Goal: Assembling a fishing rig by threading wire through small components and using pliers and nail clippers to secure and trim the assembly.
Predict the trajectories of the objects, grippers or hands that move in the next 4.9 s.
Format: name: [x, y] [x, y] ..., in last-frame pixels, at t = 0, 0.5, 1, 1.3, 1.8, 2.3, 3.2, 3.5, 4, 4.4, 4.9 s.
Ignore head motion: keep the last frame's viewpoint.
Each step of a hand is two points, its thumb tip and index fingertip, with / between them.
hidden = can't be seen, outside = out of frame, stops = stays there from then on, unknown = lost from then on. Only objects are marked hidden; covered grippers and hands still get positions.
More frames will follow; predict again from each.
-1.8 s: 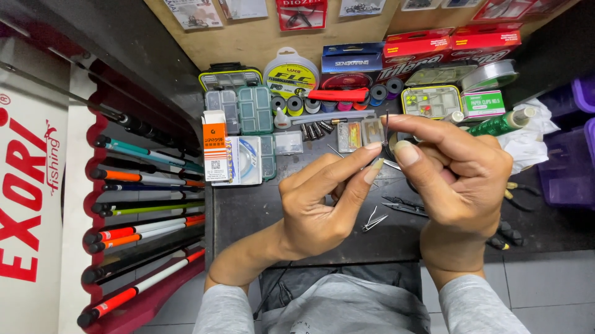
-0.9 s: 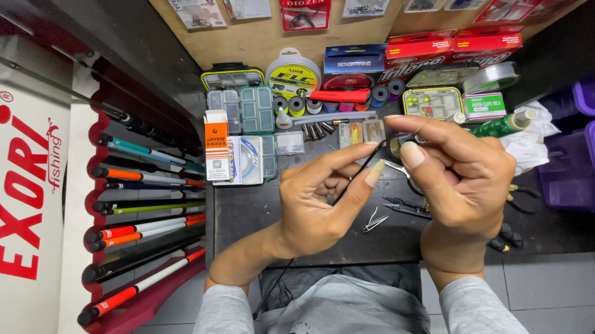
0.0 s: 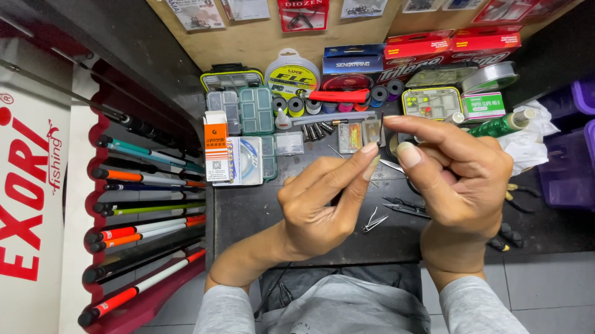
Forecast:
thin black rod tip with reddish cord: [380, 147] [381, 149] [388, 152] [387, 153] [384, 149] [384, 146] [370, 142] [374, 142] [366, 140] [363, 143] [355, 145]
fine green thread: hidden hidden hidden [403, 144] [404, 146] [395, 151] [385, 158] [384, 156] stops
left hand: [369, 165]/[369, 150] [371, 169]/[371, 152] [378, 177]/[379, 159] [378, 177]/[377, 158] [375, 174]/[374, 154] [375, 170]/[377, 153] [364, 164]/[362, 146] [367, 168]/[365, 150] [360, 163]/[357, 145] [358, 165]/[354, 148] [346, 171]/[345, 150]
right hand: [400, 147]/[393, 118] [419, 129]/[423, 132] [427, 145]/[415, 103] [428, 131]/[427, 134] [429, 139]/[431, 150] [414, 155]/[411, 157] [399, 165]/[403, 175] [446, 184]/[376, 96] [407, 167]/[400, 162] [408, 154]/[402, 157] [417, 155]/[415, 152]

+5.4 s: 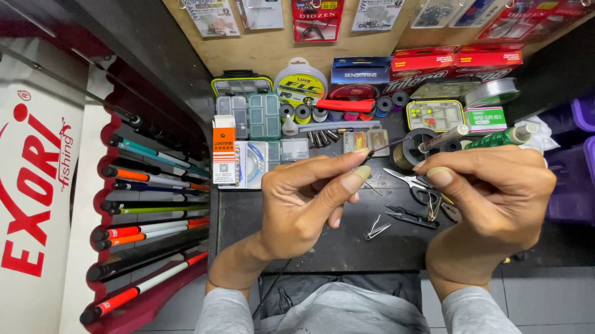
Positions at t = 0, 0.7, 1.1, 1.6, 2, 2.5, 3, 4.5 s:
thin black rod tip with reddish cord: [368, 156] [369, 164] [370, 166] [374, 165] [377, 164] [376, 168] [381, 166] [385, 155]
left hand: [356, 179]/[363, 157] [369, 185]/[362, 174] [367, 184]/[366, 178] [365, 183]/[369, 180] [363, 182]/[381, 173] [374, 186]/[372, 178] [372, 184]/[377, 179] [373, 175]/[375, 158]
right hand: [429, 163]/[427, 157] [431, 162]/[427, 157] [428, 164]/[425, 158] [423, 164]/[422, 159] [424, 164]/[422, 159] [423, 166]/[421, 159] [421, 166]/[418, 160] [448, 166]/[400, 134]

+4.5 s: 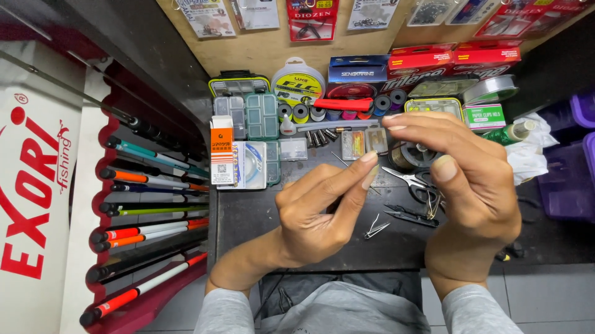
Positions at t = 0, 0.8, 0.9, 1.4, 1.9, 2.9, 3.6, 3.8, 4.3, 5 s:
right hand: [440, 165]/[394, 133] [426, 158]/[346, 151] [414, 147]/[352, 143] [404, 146]/[403, 143] [431, 145]/[411, 145] [401, 147]/[394, 144] [415, 167]/[413, 95] [414, 166]/[413, 98] [409, 175]/[401, 161] [413, 168]/[387, 128]

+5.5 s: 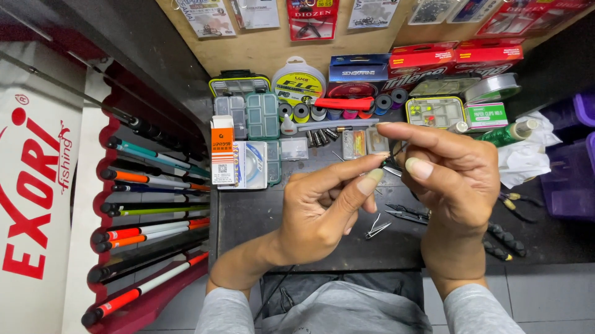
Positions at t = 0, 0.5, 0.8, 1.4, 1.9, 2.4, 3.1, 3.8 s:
thin black rod tip with reddish cord: [383, 162] [369, 171] [371, 165] [375, 166] [383, 169] [389, 169] [384, 171] [393, 157]
left hand: [370, 184]/[381, 157] [380, 180]/[369, 162] [378, 176]/[365, 164] [378, 182]/[370, 171] [376, 186]/[376, 179] [377, 184]/[391, 177] [384, 184]/[383, 157] [380, 178]/[383, 161]
right hand: [414, 166]/[390, 122] [415, 155]/[421, 142] [414, 166]/[416, 157] [412, 164]/[402, 123] [412, 162]/[404, 120] [414, 162]/[405, 119] [412, 163]/[404, 119] [442, 151]/[375, 107]

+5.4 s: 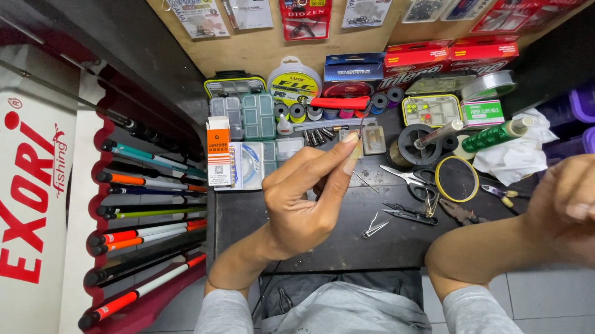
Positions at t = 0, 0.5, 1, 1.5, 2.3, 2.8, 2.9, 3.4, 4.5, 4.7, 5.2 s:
thin black rod tip with reddish cord: [360, 134] [346, 134] [333, 130] [351, 133] [360, 143] [355, 141] [354, 141] [353, 147] [358, 156] stops
left hand: [351, 161]/[348, 140] [341, 163]/[336, 141] [330, 159]/[324, 138] [343, 158]/[342, 138] [351, 167]/[350, 146] [348, 167]/[346, 145] [346, 168]/[347, 144] [345, 170]/[351, 144] [358, 172]/[350, 170] [358, 173]/[352, 171] [358, 170]/[359, 162]

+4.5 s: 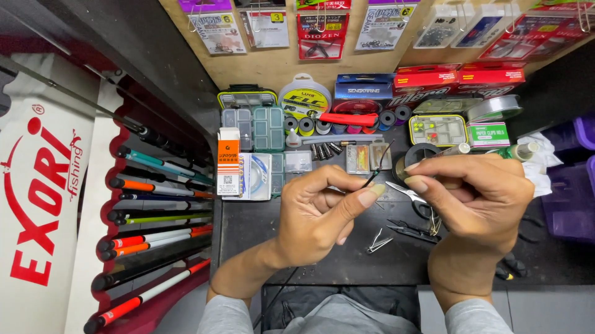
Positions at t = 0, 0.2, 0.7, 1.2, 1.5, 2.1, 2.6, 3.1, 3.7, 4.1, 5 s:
thin black rod tip with reddish cord: [370, 179] [371, 180] [373, 178] [380, 177] [375, 182] [385, 179] [386, 181] [391, 174] [373, 155] [376, 164] [376, 165]
left hand: [370, 195]/[362, 193] [370, 196]/[364, 193] [370, 193]/[371, 185] [367, 192]/[384, 184] [380, 198]/[371, 186] [375, 195]/[382, 192] [383, 195]/[382, 179] [380, 190]/[382, 170] [363, 179]/[362, 160] [364, 188]/[363, 169] [365, 186]/[366, 167]
right hand: [405, 175]/[416, 166] [405, 174]/[416, 167] [407, 173]/[416, 167] [406, 174]/[414, 166] [408, 175]/[415, 167] [405, 179]/[414, 168] [404, 177]/[412, 170] [404, 175]/[410, 166] [554, 299]/[452, 288] outside [435, 174]/[419, 180]

